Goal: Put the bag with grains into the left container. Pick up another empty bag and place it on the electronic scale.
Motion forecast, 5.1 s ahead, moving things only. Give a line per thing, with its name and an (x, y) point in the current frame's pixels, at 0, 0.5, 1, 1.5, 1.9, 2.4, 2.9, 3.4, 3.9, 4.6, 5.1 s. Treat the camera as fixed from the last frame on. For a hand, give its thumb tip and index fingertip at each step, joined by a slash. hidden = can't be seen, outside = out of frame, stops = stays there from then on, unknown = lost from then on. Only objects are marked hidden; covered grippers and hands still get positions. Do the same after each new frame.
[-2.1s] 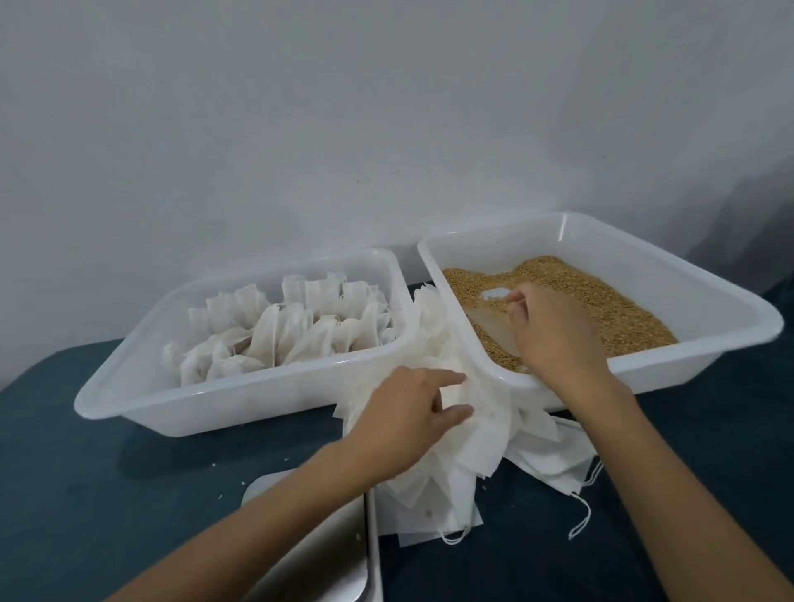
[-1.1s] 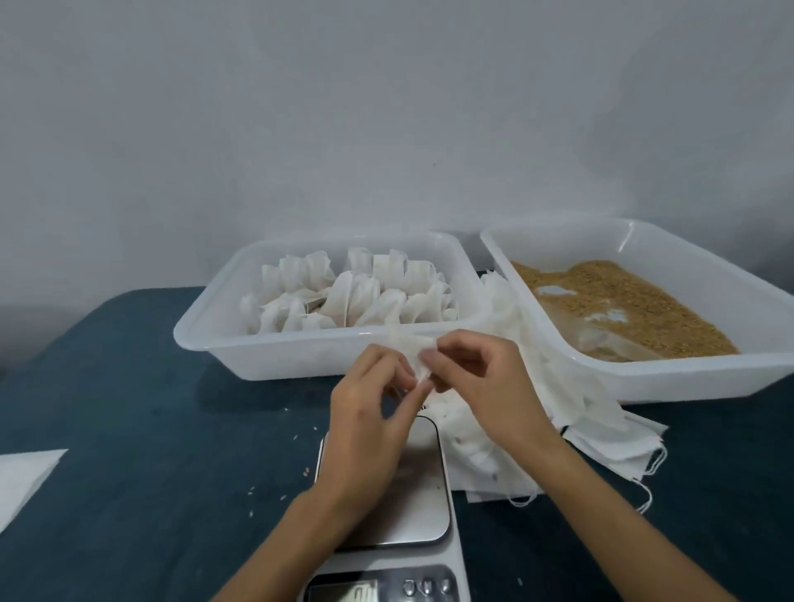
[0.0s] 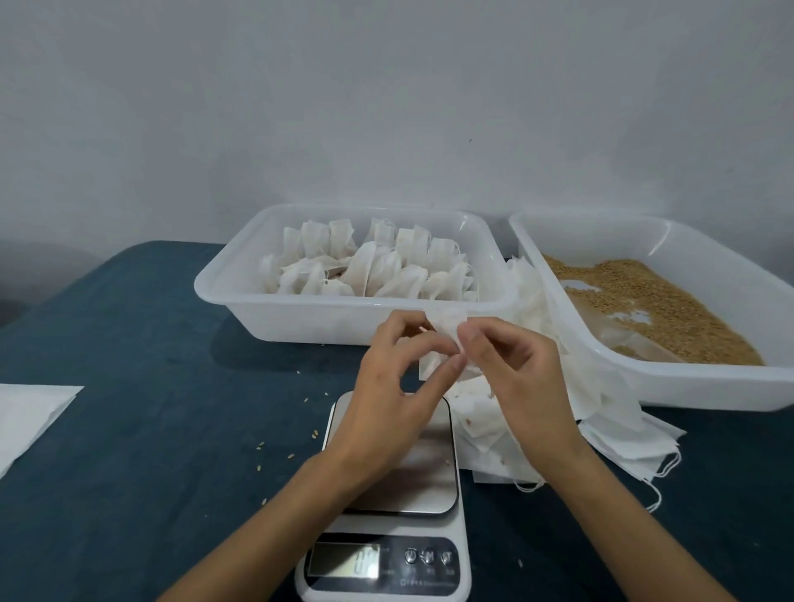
clear plastic scoop: (620, 336) (620, 336) (620, 336) (620, 336) (620, 336) (620, 336) (617, 329) (615, 325) (641, 293) (612, 334) (613, 310)
white drawstring filter bag: (447, 343) (434, 339) (443, 328) (442, 339) (450, 335) (451, 372) (427, 386) (416, 389) (407, 380) stops
left hand: (456, 357)/(460, 358) (415, 330)/(418, 331) (398, 319)/(409, 336) (403, 323)/(411, 336) (403, 323)/(412, 341) (465, 394)/(451, 316) (448, 404)/(452, 350) (457, 395)/(444, 345) (449, 386)/(434, 332) (446, 380)/(431, 330) (449, 382)/(440, 352)
right hand: (465, 325)/(449, 336) (475, 325)/(475, 333) (477, 321)/(487, 364) (456, 338)/(468, 370) (479, 323)/(475, 356) (486, 326)/(460, 382) (538, 222)/(497, 293) (648, 348)/(657, 346) (667, 317)/(677, 310) (629, 349)/(661, 353) (651, 325)/(663, 319)

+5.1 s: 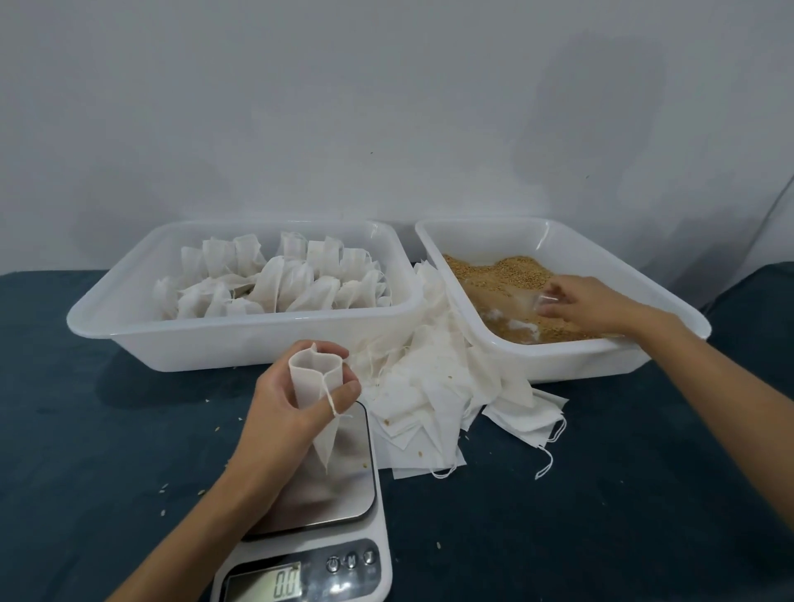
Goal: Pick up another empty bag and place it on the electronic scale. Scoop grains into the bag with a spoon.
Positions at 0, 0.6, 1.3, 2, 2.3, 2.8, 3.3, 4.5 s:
clear plastic scoop: (509, 302) (411, 308) (396, 329) (381, 334) (374, 333) stops
right hand: (536, 311)/(545, 306) (465, 308)/(449, 291) (454, 308)/(426, 284) (444, 303)/(418, 279) (440, 299)/(414, 277) stops

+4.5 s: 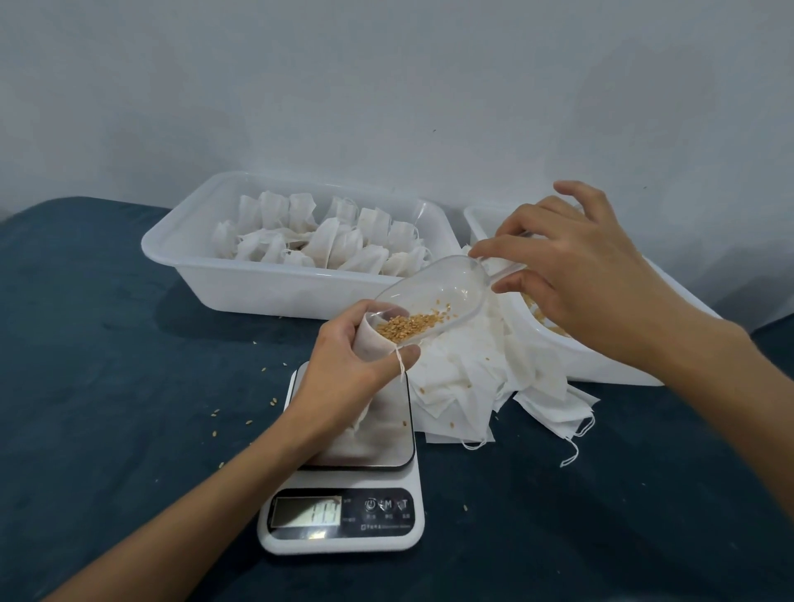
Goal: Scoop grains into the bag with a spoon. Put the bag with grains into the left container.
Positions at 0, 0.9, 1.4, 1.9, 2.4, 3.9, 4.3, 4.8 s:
clear plastic scoop: (432, 303) (431, 300) (434, 303) (432, 300) (558, 250) (544, 309) (536, 317) (555, 323)
white drawstring filter bag: (373, 349) (370, 346) (370, 347) (369, 346) (344, 325) hidden hidden hidden
white drawstring filter bag: hidden hidden hidden hidden hidden hidden (471, 354) (479, 297)
left hand: (418, 351)/(409, 318) (415, 347)/(398, 309) (415, 346)/(399, 308) (410, 344)/(394, 307) (339, 262)/(367, 272) (453, 212)/(449, 216) (484, 354)/(471, 348) (447, 293)/(435, 313)
right hand: (504, 273)/(483, 248) (498, 274)/(478, 249) (499, 282)/(480, 256) (496, 282)/(479, 253) (580, 280)/(590, 274) (575, 324)/(587, 321) (569, 339)/(583, 331) (513, 255)/(506, 254)

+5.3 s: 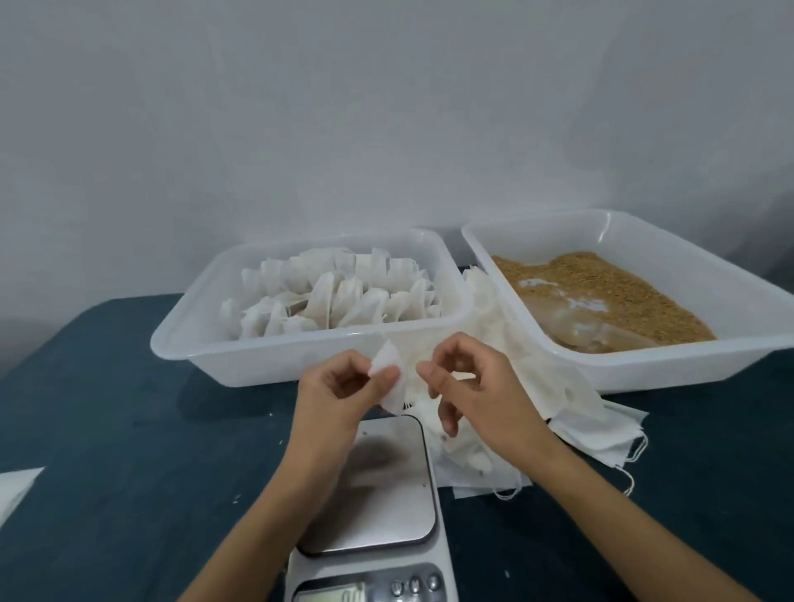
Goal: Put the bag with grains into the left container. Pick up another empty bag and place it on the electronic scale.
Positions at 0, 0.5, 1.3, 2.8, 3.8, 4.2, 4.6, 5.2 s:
white drawstring filter bag: (390, 376) (419, 376) (399, 387) (408, 366) (405, 367) (406, 371) (403, 378) (401, 377)
left hand: (396, 369)/(383, 386) (432, 403)/(433, 394) (413, 389)/(396, 405) (422, 391)/(433, 381) (361, 355)/(374, 374) (365, 361)/(382, 371) (369, 362)/(389, 368) (362, 360)/(381, 371)
right hand: (418, 361)/(434, 371) (417, 368)/(409, 364) (404, 387)/(409, 399) (431, 352)/(419, 371) (439, 356)/(432, 373) (428, 370)/(414, 377) (417, 384)/(414, 398) (412, 392)/(422, 410)

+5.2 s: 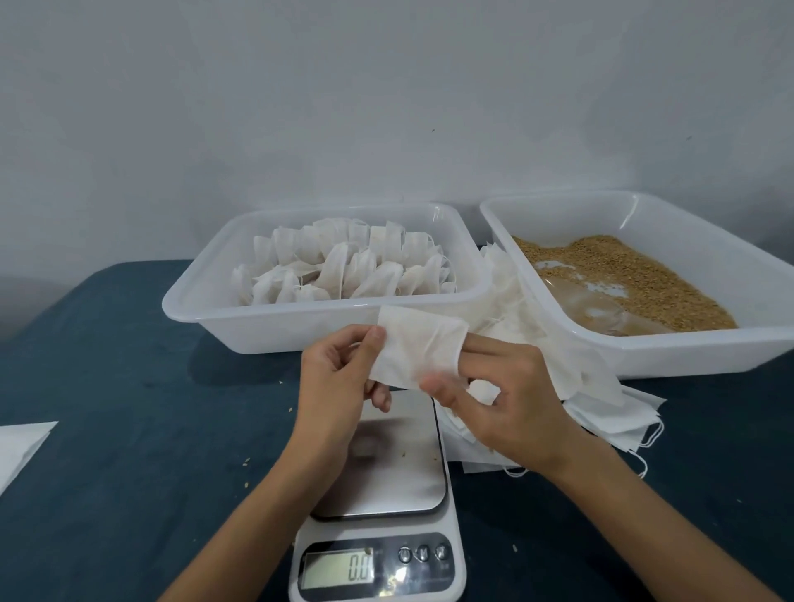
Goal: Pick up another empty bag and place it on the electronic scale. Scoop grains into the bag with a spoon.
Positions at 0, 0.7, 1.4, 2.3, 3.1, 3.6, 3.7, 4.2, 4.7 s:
clear plastic scoop: (595, 309) (595, 309) (592, 304) (560, 257) (550, 257) (569, 248) (536, 259) (465, 331) (453, 336)
white drawstring filter bag: (417, 349) (433, 339) (412, 367) (400, 360) (401, 360) (403, 362) (402, 365) (383, 377) (388, 381)
left hand: (376, 330)/(395, 343) (468, 391)/(418, 299) (456, 378)/(441, 363) (445, 375)/(430, 343) (451, 377)/(431, 347) (447, 378)/(430, 350) (447, 383)/(429, 355) (430, 388)/(406, 366) (433, 392)/(414, 357)
right hand: (429, 363)/(438, 383) (462, 329)/(468, 357) (595, 306)/(607, 282) (588, 283)/(586, 273) (569, 275)/(572, 276) (610, 272)/(613, 264) (594, 283)/(592, 273) (536, 326)/(513, 296) (526, 313)/(500, 287)

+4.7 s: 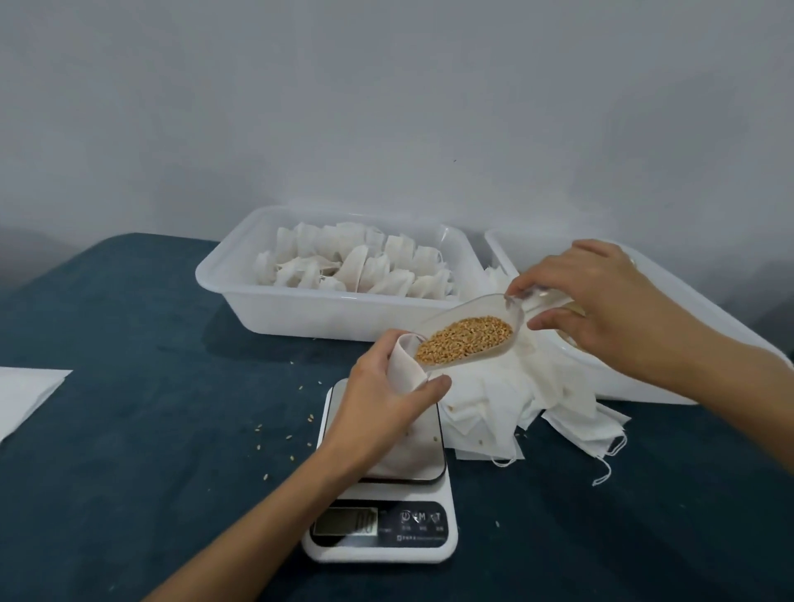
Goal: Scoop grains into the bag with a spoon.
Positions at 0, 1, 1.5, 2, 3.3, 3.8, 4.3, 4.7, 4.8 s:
clear plastic scoop: (470, 333) (455, 335) (457, 337) (452, 336) stops
left hand: (447, 379)/(430, 349) (445, 378)/(425, 346) (443, 378)/(425, 346) (441, 378)/(424, 335) stops
right hand: (530, 324)/(513, 299) (516, 318)/(498, 292) (520, 317)/(500, 291) (518, 318)/(500, 292) (518, 315)/(498, 289) (518, 314)/(499, 286) stops

